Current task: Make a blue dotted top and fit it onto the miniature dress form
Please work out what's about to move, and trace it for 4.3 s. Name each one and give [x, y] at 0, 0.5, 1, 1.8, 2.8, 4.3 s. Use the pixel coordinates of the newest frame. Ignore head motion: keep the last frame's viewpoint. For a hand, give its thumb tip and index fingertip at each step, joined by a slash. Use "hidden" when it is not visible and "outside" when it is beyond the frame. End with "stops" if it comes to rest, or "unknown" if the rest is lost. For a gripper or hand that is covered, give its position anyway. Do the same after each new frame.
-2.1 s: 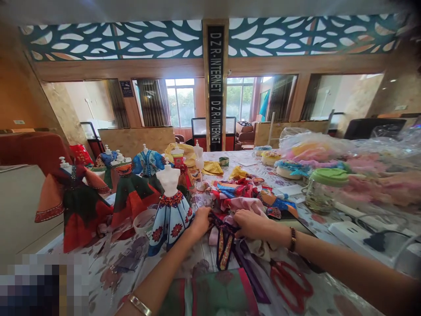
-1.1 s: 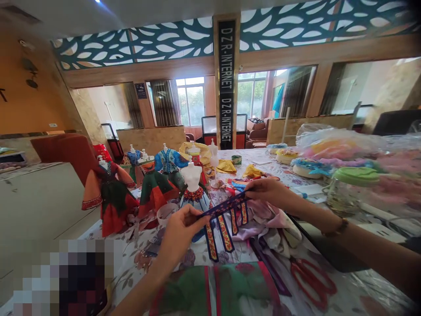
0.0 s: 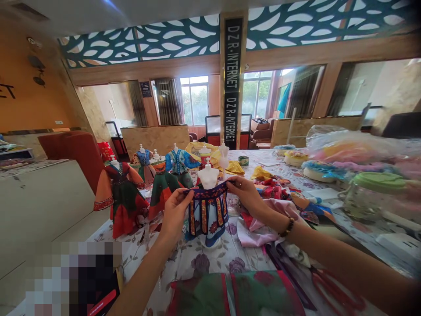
left hand: [196, 191]/[191, 192] [202, 188]/[197, 187] [207, 188]/[203, 187] [201, 188]/[204, 186] [213, 195]/[200, 185] [213, 193]/[202, 178]
right hand: [225, 183]/[225, 183] [211, 183]/[211, 181] [205, 188]/[204, 183] [206, 187]/[204, 181] [227, 180]/[229, 181] [208, 182]/[207, 175]

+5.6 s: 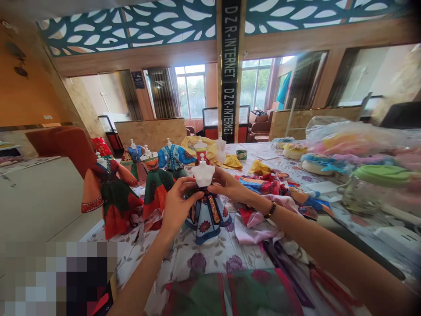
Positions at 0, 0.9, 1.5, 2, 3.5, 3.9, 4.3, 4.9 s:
purple belt with embroidered hanging strips: [207, 198] [203, 198] [202, 201] [206, 202] [208, 209] [208, 210] stops
white miniature dress form with blue floral skirt: [206, 201] [206, 199] [205, 201] [207, 205] [207, 213] [206, 213] [207, 212] [203, 212]
pink satin cloth: [263, 220] [263, 220] [263, 220] [266, 208] [261, 210] stops
small white tape strip: hidden hidden hidden hidden [262, 227] [215, 205] [212, 201] [206, 199]
left hand: [204, 193]/[195, 181] [209, 192]/[193, 179] [207, 192]/[193, 181] [210, 195]/[197, 181] [204, 203]/[203, 182] [204, 203]/[204, 183] [205, 203]/[206, 179] [196, 182]/[205, 180]
right hand: [207, 190]/[201, 173] [202, 193]/[205, 178] [289, 253]/[266, 236] [279, 193]/[266, 191] [277, 232]/[283, 238] [227, 207]/[222, 209] [226, 205]/[218, 206] [225, 213]/[223, 221]

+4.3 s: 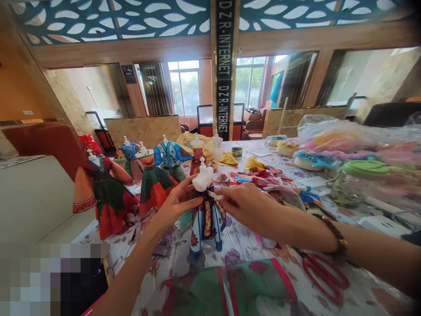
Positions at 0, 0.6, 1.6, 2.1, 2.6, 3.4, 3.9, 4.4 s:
purple belt with embroidered hanging strips: [207, 205] [204, 204] [204, 202] [202, 203] [204, 203] [184, 197] [192, 198] hidden
white miniature dress form with blue floral skirt: [206, 208] [203, 207] [202, 206] [200, 206] [202, 206] [191, 200] [200, 198] [204, 193]
small white tape strip: [215, 195] [209, 192] [210, 190] [211, 189] [208, 191] [245, 185] [285, 252] [292, 257]
left hand: [204, 199]/[204, 175] [195, 178]/[203, 176] [195, 177]/[200, 168] [189, 176]/[194, 168] [194, 177]/[199, 169] [184, 173]/[179, 166] [200, 172]/[190, 166] [218, 184]/[218, 168]
right hand: [225, 200]/[216, 202] [225, 208]/[222, 216] [216, 195]/[211, 199] [227, 196]/[209, 189] [221, 199]/[207, 194] [254, 187]/[246, 184] [299, 255]/[290, 258] unknown

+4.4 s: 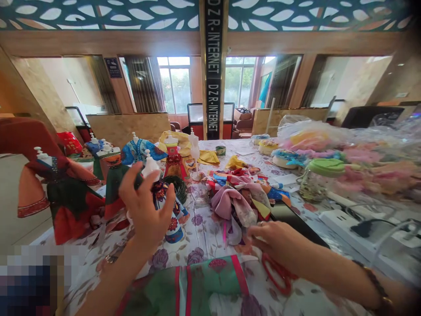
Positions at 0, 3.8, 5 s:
blue dotted fabric piece: hidden [215, 193] [136, 293]
left hand: [172, 186]/[164, 170] [209, 175]/[221, 174] [142, 242]/[158, 259]

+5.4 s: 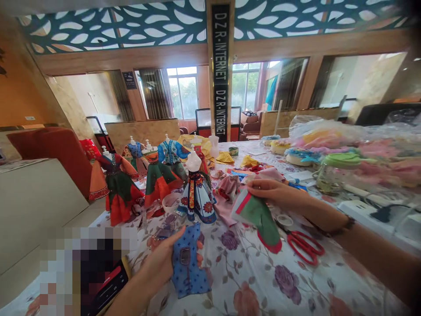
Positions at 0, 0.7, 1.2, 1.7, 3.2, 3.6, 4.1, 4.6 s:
green doll top with pink trim: [257, 215] [240, 196] [244, 197] stops
blue dotted fabric piece: [189, 261] [193, 259] [197, 260] [202, 247] [234, 266] [230, 268] [223, 269] [214, 266]
left hand: [190, 229]/[200, 237] [199, 250]/[205, 246] [206, 272]/[211, 250] [207, 262]/[205, 228] [203, 269]/[214, 276] [205, 276]/[220, 273] [201, 257]/[208, 244] [213, 256]/[216, 249]
right hand: [247, 190]/[246, 196] [242, 185]/[239, 181] [205, 232]/[208, 249] [212, 224]/[210, 226] [240, 233]/[235, 247] [243, 250]/[239, 248] [243, 251]/[239, 252] [218, 250]/[216, 253]

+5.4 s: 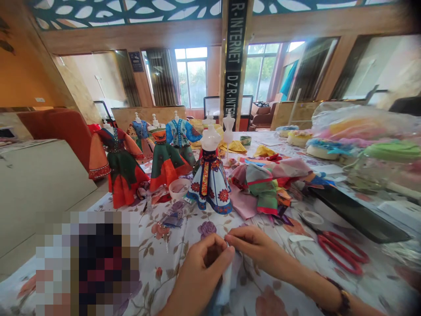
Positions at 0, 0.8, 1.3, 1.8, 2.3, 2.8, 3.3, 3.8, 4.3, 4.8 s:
blue dotted fabric piece: [225, 274] [219, 281] [228, 279] [227, 274] [248, 268] [252, 257] [257, 253] [256, 257] [251, 256] [246, 261]
large white tape roll: hidden hidden hidden hidden hidden hidden hidden hidden [311, 188] [277, 203]
left hand: [235, 247]/[228, 259] [224, 234]/[220, 244] [230, 258]/[237, 249] [230, 255]/[232, 231] [254, 252]/[270, 240] [275, 248]/[285, 240] [252, 259]/[268, 253] [234, 276]/[263, 273] [227, 275]/[257, 274] [238, 257]/[234, 217]

